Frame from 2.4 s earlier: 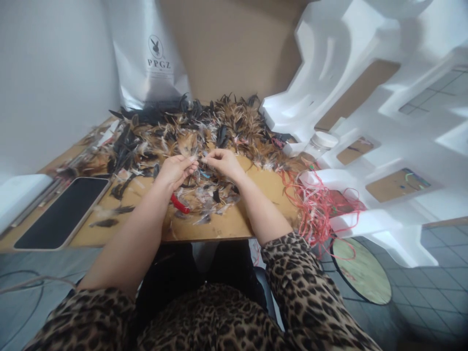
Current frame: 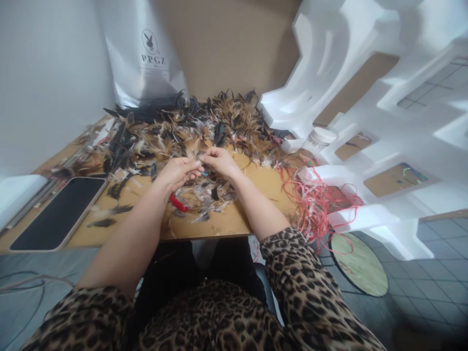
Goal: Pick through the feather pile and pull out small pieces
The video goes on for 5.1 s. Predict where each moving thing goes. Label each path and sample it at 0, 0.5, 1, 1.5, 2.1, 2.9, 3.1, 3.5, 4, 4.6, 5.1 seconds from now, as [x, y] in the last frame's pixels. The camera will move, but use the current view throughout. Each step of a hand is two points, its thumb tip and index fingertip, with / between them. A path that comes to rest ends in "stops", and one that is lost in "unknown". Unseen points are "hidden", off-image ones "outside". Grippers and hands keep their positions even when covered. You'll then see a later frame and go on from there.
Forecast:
bunch of brown feathers: [193, 150] [186, 145] [185, 144] [177, 144] [184, 147] [182, 142] [187, 145] [191, 147] [184, 143] [183, 144] [189, 147]
left hand: [202, 164]/[201, 167] [196, 159]/[197, 163] [195, 159]/[195, 161] [188, 156]/[190, 155] [194, 160]/[195, 158] [195, 155]/[197, 157] [198, 159]/[199, 161] [199, 162]/[200, 166] [195, 158]/[196, 162] [195, 158]/[196, 161] [198, 160]/[199, 163]
right hand: [199, 157]/[205, 159] [217, 161]/[218, 163] [219, 161]/[218, 163] [212, 153]/[210, 155] [207, 153]/[204, 153] [203, 149]/[207, 154] [201, 152]/[204, 157] [199, 155]/[201, 159] [226, 170]/[223, 167] [217, 155]/[221, 160] [200, 154]/[208, 159]

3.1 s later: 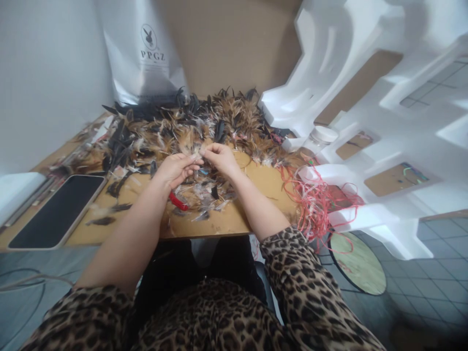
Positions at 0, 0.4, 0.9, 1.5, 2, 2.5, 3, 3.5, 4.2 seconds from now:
bunch of brown feathers: [187, 143] [191, 145] [184, 142] [183, 142] [188, 145] [191, 145] [191, 143] [179, 139] [178, 140]
right hand: [201, 151]/[204, 155] [199, 154]/[201, 157] [226, 168]/[223, 165] [217, 153]/[221, 158] [200, 152]/[208, 157] [199, 153]/[207, 159] [198, 152]/[206, 158] [223, 165]/[221, 166] [221, 158]/[219, 159]

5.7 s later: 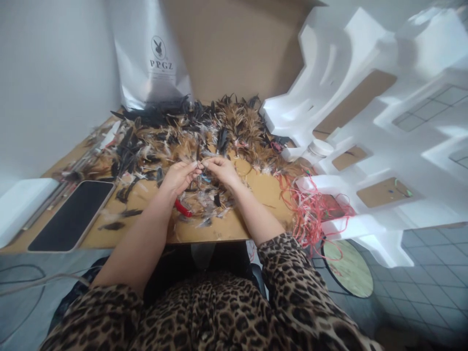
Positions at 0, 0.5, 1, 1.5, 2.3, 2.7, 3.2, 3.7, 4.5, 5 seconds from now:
bunch of brown feathers: [188, 150] [192, 153] [195, 156] [184, 152] [188, 154] [190, 155] [195, 158] [186, 155] [191, 152] [194, 152]
right hand: [204, 163]/[202, 165] [208, 159]/[209, 163] [203, 163]/[204, 165] [220, 168]/[225, 173] [212, 163]/[216, 164] [218, 159]/[219, 160] [215, 161]/[217, 161] [219, 159]/[220, 160] [207, 164]/[209, 167] [206, 164]/[209, 168]

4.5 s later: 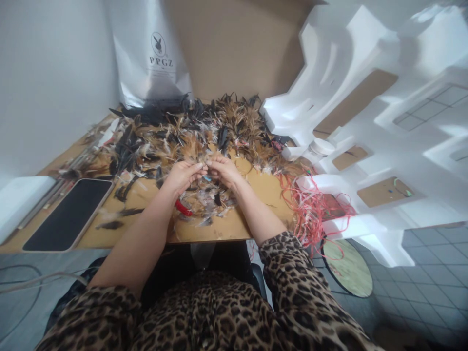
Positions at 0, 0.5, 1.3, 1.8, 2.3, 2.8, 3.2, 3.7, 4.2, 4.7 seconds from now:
bunch of brown feathers: [192, 150] [194, 150] [194, 152] [190, 153] [192, 152] [185, 149] [172, 144] [190, 152] [193, 153] [194, 152]
left hand: [204, 166]/[205, 167] [206, 167]/[207, 168] [205, 167]/[204, 170] [201, 166]/[203, 167] [203, 168]/[202, 167] [198, 162]/[199, 163] [182, 154]/[182, 152] [201, 166]/[203, 164] [205, 168]/[206, 167] [206, 168]/[205, 168]
right hand: [207, 162]/[209, 166] [207, 163]/[209, 167] [206, 161]/[207, 165] [217, 162]/[213, 158] [217, 165]/[216, 167] [212, 166]/[211, 168] [212, 158]/[211, 157] [206, 160]/[205, 162] stops

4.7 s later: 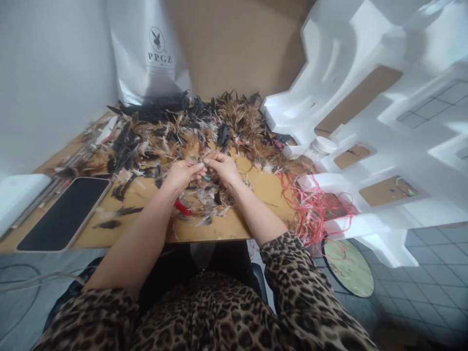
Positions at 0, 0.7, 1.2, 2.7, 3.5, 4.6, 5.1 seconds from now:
bunch of brown feathers: [193, 150] [196, 153] [198, 152] [203, 156] [186, 146] [199, 155] [203, 155]
left hand: [206, 166]/[205, 166] [208, 170]/[209, 171] [208, 170]/[205, 175] [207, 175]/[206, 179] [196, 159]/[198, 159] [205, 167]/[204, 171] [206, 171]/[205, 175]
right hand: [205, 159]/[207, 162] [204, 163]/[207, 165] [203, 163]/[207, 167] [200, 170]/[202, 166] [213, 164]/[213, 164] [212, 172]/[211, 172] [211, 167]/[212, 169]

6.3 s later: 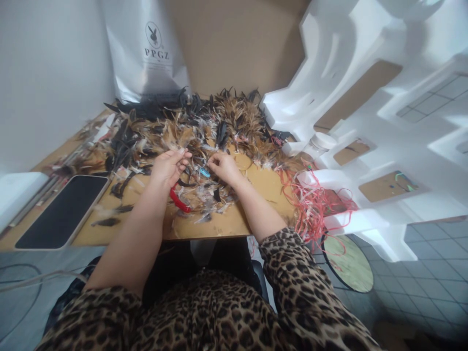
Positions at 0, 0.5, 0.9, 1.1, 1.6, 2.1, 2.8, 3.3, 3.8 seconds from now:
bunch of brown feathers: [176, 137] [180, 139] [181, 140] [181, 140] [183, 141] [185, 143] [188, 145] stops
left hand: [186, 150]/[186, 152] [187, 151]/[188, 153] [190, 153]/[191, 154] [190, 153]/[191, 155] [194, 155]/[194, 157] [195, 158]/[196, 159] [200, 160]/[201, 161] stops
right hand: [210, 163]/[210, 165] [212, 163]/[212, 164] [214, 160]/[216, 159] [213, 167]/[214, 164] [217, 162]/[213, 160] [214, 156]/[213, 154] [205, 157]/[209, 158] [208, 152]/[212, 155] [203, 156]/[210, 160]

